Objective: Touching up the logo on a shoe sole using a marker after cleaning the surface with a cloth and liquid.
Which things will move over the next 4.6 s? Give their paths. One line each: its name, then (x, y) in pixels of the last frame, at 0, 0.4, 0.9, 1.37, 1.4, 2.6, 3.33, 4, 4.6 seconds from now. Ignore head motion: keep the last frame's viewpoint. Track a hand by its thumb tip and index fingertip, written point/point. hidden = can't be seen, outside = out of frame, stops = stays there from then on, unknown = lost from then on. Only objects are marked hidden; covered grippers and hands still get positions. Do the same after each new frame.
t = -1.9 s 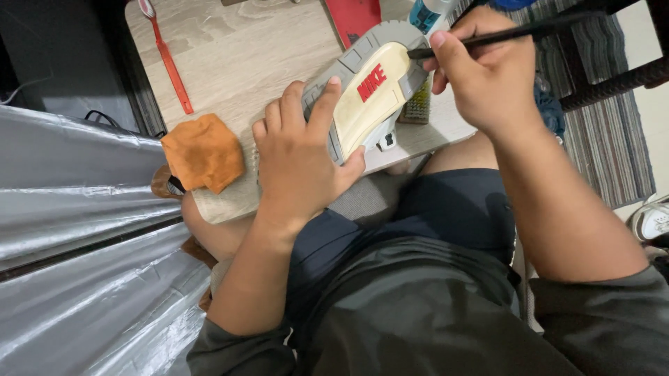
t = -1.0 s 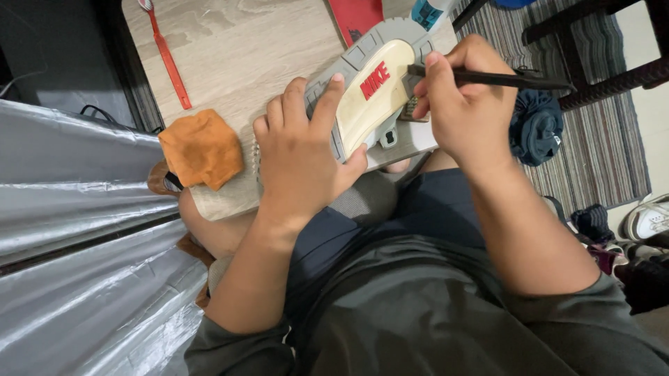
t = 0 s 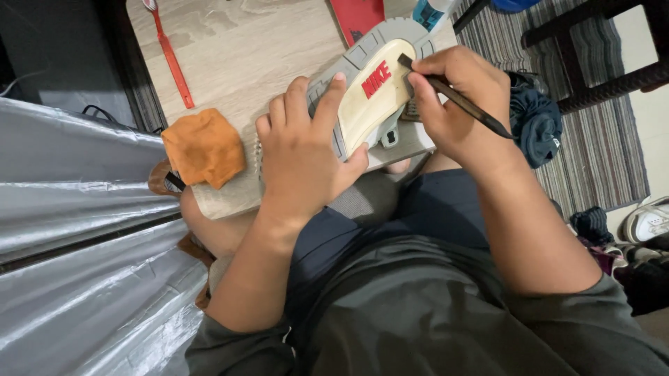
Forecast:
thin black pen-like tool: (456, 97) (470, 97) (467, 125) (463, 115) (462, 116) (460, 112) (464, 111) (448, 96) (485, 104)
right hand: (415, 75)/(417, 71) (424, 75)/(427, 73) (422, 102)/(425, 100) (415, 97)/(411, 92) (414, 97)/(409, 92) (421, 96)/(412, 95) (428, 98)/(416, 101) (420, 77)/(410, 78) (431, 92)/(423, 91)

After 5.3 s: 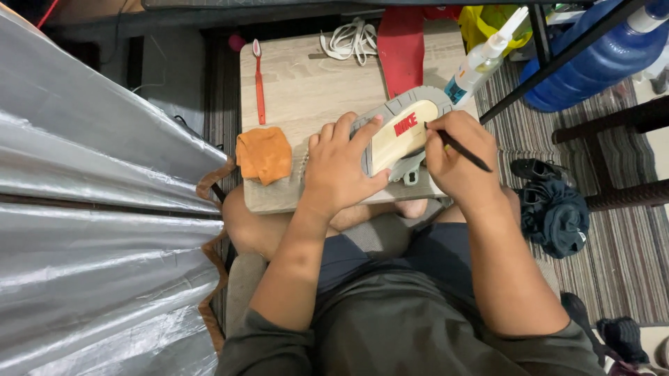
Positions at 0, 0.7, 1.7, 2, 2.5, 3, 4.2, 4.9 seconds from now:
thin black pen-like tool: (458, 147) (465, 160) (472, 159) (478, 157) (470, 163) (456, 166) (471, 105) (464, 106)
right hand: (438, 128)/(429, 128) (440, 137)/(434, 138) (441, 145)/(445, 143) (448, 144)/(450, 144) (445, 148)/(446, 149) (431, 147)/(438, 146) (455, 105)/(449, 109) (435, 113)/(430, 132)

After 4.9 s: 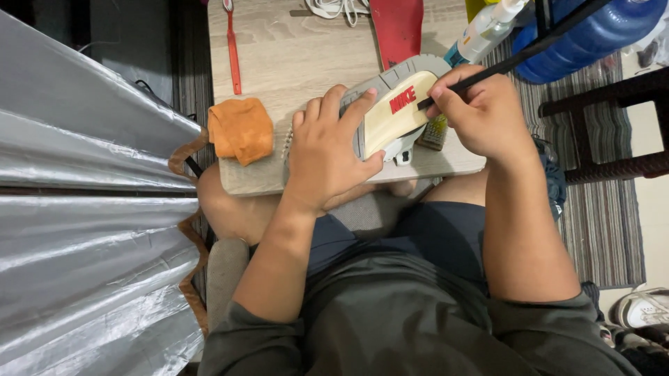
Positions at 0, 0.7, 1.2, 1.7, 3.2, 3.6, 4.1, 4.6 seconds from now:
thin black pen-like tool: (470, 80) (471, 74) (475, 70) (467, 76) (466, 106) (524, 109) (548, 169) (518, 161)
right hand: (437, 88)/(431, 110) (439, 84)/(430, 103) (441, 83)/(434, 94) (426, 94)/(416, 97) (431, 107)/(427, 113) (499, 145)/(546, 82) (625, 276)/(535, 132) (522, 146)/(486, 148)

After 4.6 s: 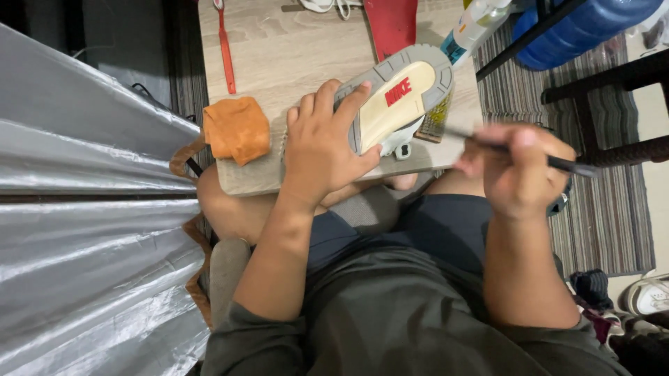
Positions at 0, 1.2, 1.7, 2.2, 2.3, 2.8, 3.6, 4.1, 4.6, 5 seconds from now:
grey Nike sneaker: (373, 107) (374, 108) (375, 106) (371, 123) (371, 110) (366, 121) (373, 108) stops
thin black pen-like tool: (517, 150) (469, 140) (482, 115) (348, 71) (303, 46) (296, 60) (287, 64) stops
wooden scrub brush: (434, 119) (434, 119) (434, 119) (434, 119) (434, 119) (434, 119) (434, 119) (450, 125) (501, 135) (447, 111)
right hand: (522, 134)/(484, 137) (455, 119)/(436, 115) (488, 106)/(474, 85) (376, 67)/(322, 24) (330, 34)/(287, 8) (305, 51)/(284, 40) (466, 123)/(484, 109) (420, 154)/(446, 113) (492, 151)/(549, 109) (418, 123)/(457, 78)

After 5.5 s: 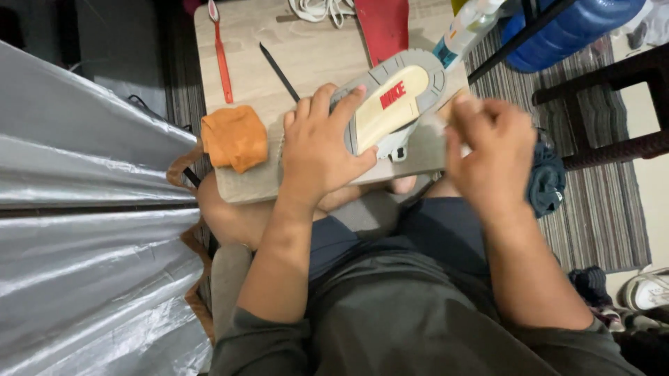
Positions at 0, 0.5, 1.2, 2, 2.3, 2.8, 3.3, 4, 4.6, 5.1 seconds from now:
wooden scrub brush: (457, 113) (405, 122) (428, 101) (387, 142) (418, 112) (435, 105) (443, 99) (406, 122) (381, 145) (379, 143)
right hand: (450, 128)/(458, 103) (393, 134)/(393, 118) (419, 111)/(424, 94) (379, 158)/(380, 131) (408, 124)/(422, 94) (424, 118)/(441, 92) (429, 114)/(446, 88) (398, 137)/(404, 115) (378, 162)/(380, 137) (378, 162)/(380, 137)

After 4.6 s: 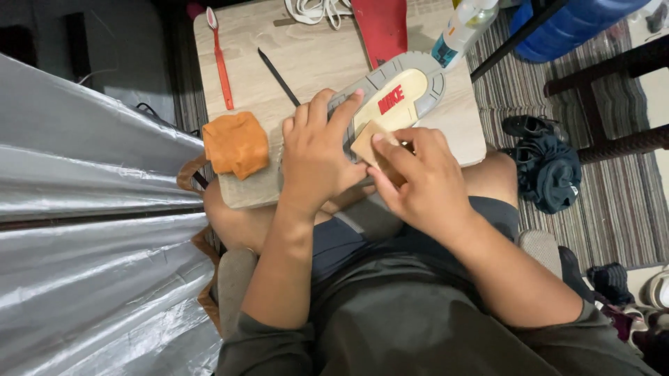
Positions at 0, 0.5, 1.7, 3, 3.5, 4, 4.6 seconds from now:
wooden scrub brush: (377, 149) (375, 148) (354, 170) (395, 140) (383, 149) (406, 126) (410, 121)
left hand: (366, 165)/(357, 97) (372, 163)/(358, 96) (344, 190)/(322, 102) stops
right hand: (377, 166)/(377, 141) (377, 166)/(377, 141) (354, 186)/(354, 164) (386, 153)/(398, 134) (377, 163)/(384, 142) (396, 138)/(408, 115) (408, 136)/(414, 114)

